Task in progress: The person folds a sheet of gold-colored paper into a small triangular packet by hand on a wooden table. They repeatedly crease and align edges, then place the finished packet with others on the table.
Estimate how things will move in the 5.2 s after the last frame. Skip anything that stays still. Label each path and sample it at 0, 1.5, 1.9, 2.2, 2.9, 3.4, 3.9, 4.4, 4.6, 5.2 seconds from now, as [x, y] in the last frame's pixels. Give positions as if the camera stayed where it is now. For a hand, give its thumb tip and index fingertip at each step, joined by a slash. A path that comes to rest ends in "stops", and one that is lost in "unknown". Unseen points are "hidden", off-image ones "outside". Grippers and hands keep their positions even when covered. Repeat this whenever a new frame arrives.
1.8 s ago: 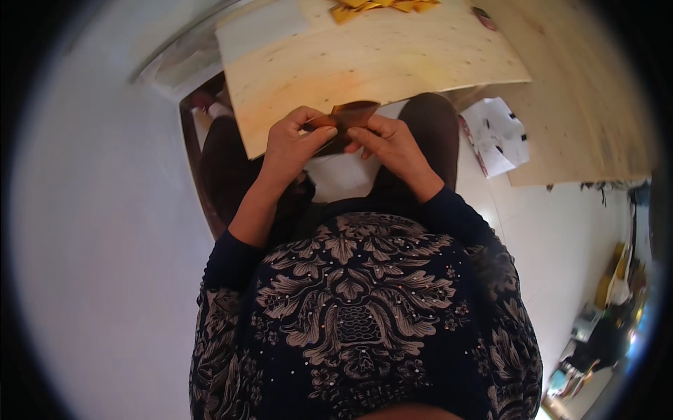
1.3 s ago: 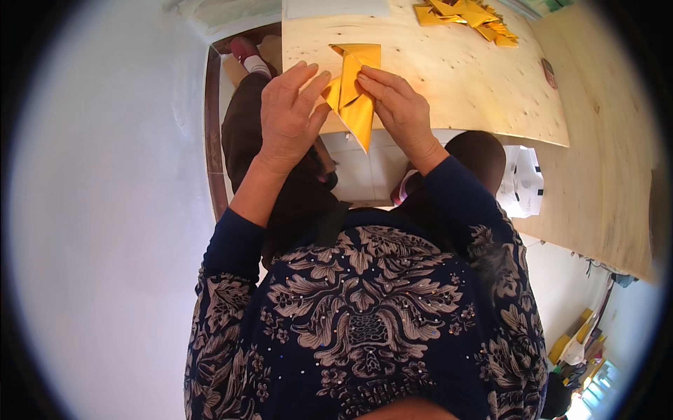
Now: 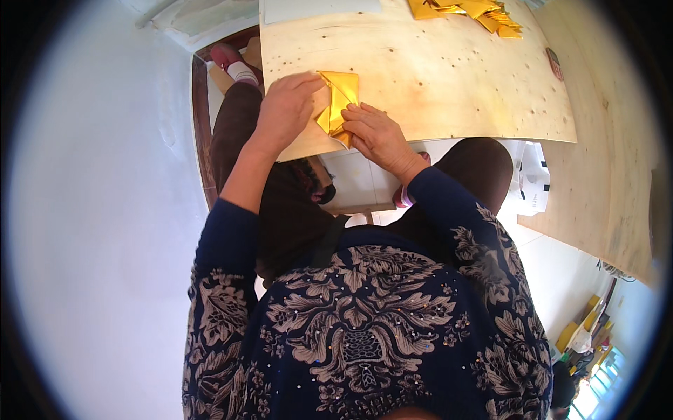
gold paper packet: [339, 103] [343, 96] [341, 95] [344, 94] [346, 91] stops
left hand: [312, 102]/[326, 85] [338, 118]/[334, 115] [306, 113]/[308, 101] [351, 155]/[355, 132] [358, 150]/[351, 117] [357, 149]/[349, 116] [357, 145]/[347, 113] [356, 143]/[345, 112] [355, 139]/[344, 110] [360, 138]/[354, 109]
right hand: [351, 137]/[347, 125] [352, 121]/[355, 112] [350, 112]/[360, 110] [353, 110]/[364, 110] [354, 104]/[367, 108] [354, 102]/[365, 107] [354, 101]/[365, 105] [355, 100]/[364, 104] [354, 100]/[363, 104] [350, 88]/[362, 87]

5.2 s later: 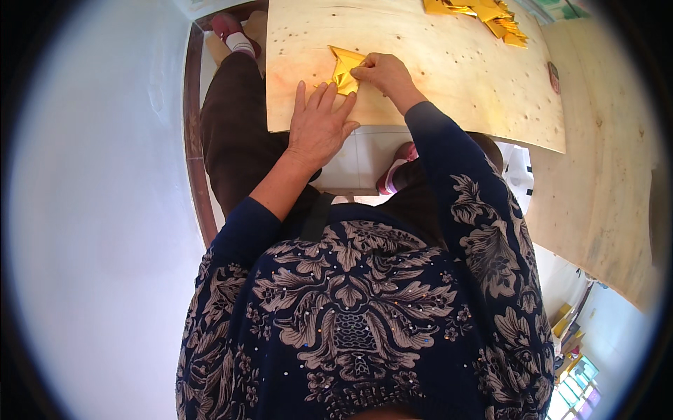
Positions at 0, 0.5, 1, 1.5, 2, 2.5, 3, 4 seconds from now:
gold paper packet: [345, 70] [346, 70] [346, 69] [349, 83] [390, 86] [404, 81] [405, 82] [394, 58]
left hand: [356, 125]/[353, 94] [351, 124]/[340, 89] [343, 116]/[327, 84] [351, 100]/[328, 81] [391, 107]/[381, 99] [408, 102]/[397, 97] [403, 98]/[389, 91] [401, 74]/[387, 68]
right hand: [351, 73]/[362, 74] [351, 74]/[363, 72] [355, 72]/[371, 56] [363, 87]/[368, 67] [411, 83]/[416, 73] [425, 80]/[435, 66] [440, 87]/[438, 62] [436, 72]/[426, 60]

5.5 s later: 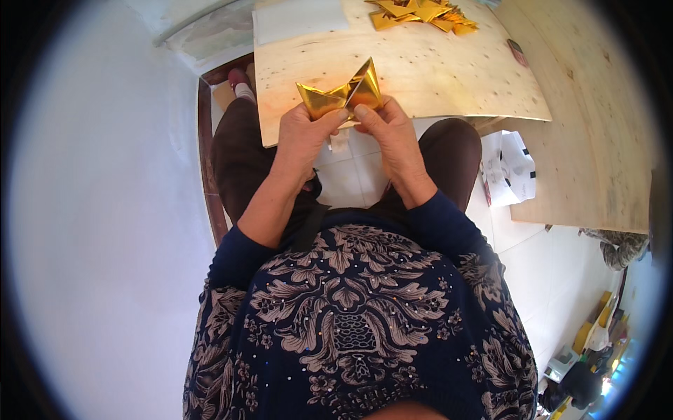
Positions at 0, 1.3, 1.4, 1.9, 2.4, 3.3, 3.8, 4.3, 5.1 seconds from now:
gold paper packet: [342, 96] [353, 133] [358, 131] [385, 28] [376, 28] stops
small stool with red and black fabric seat: [310, 183] [310, 183] [310, 183] [310, 183] [310, 183] [240, 221] [209, 240] [202, 229] [170, 228]
left hand: [344, 115]/[340, 110] [344, 107]/[342, 117] [352, 101]/[347, 114] [205, 122]/[212, 115] [240, 208]/[248, 206] [237, 213]/[237, 211] [205, 238]/[206, 238] [206, 231]/[191, 231] [129, 247]/[137, 229]
right hand: [358, 103]/[358, 101] [383, 109]/[369, 115] [386, 109]/[372, 117] [407, 35]/[394, 37] [476, 136]/[479, 128] [487, 170]/[491, 164] [476, 172]/[479, 165] [457, 173]/[472, 166] [449, 182]/[467, 172]

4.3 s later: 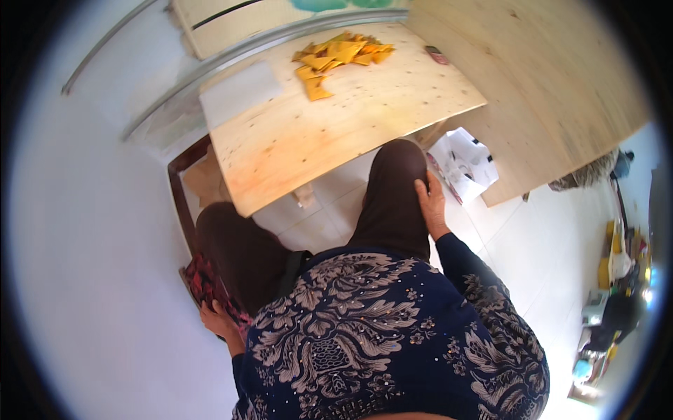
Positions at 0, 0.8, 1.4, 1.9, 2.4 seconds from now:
small stool with red and black fabric seat: [213, 291] [187, 287] [219, 238] stops
left hand: [215, 301]/[202, 303] [147, 319]/[152, 302] [147, 210]/[150, 215] [96, 182]/[104, 176] [231, 255]/[233, 253]
right hand: [418, 183]/[429, 173] [413, 192]/[425, 178] [390, 195]/[384, 189] [448, 107]/[431, 99] [429, 123]/[413, 116]

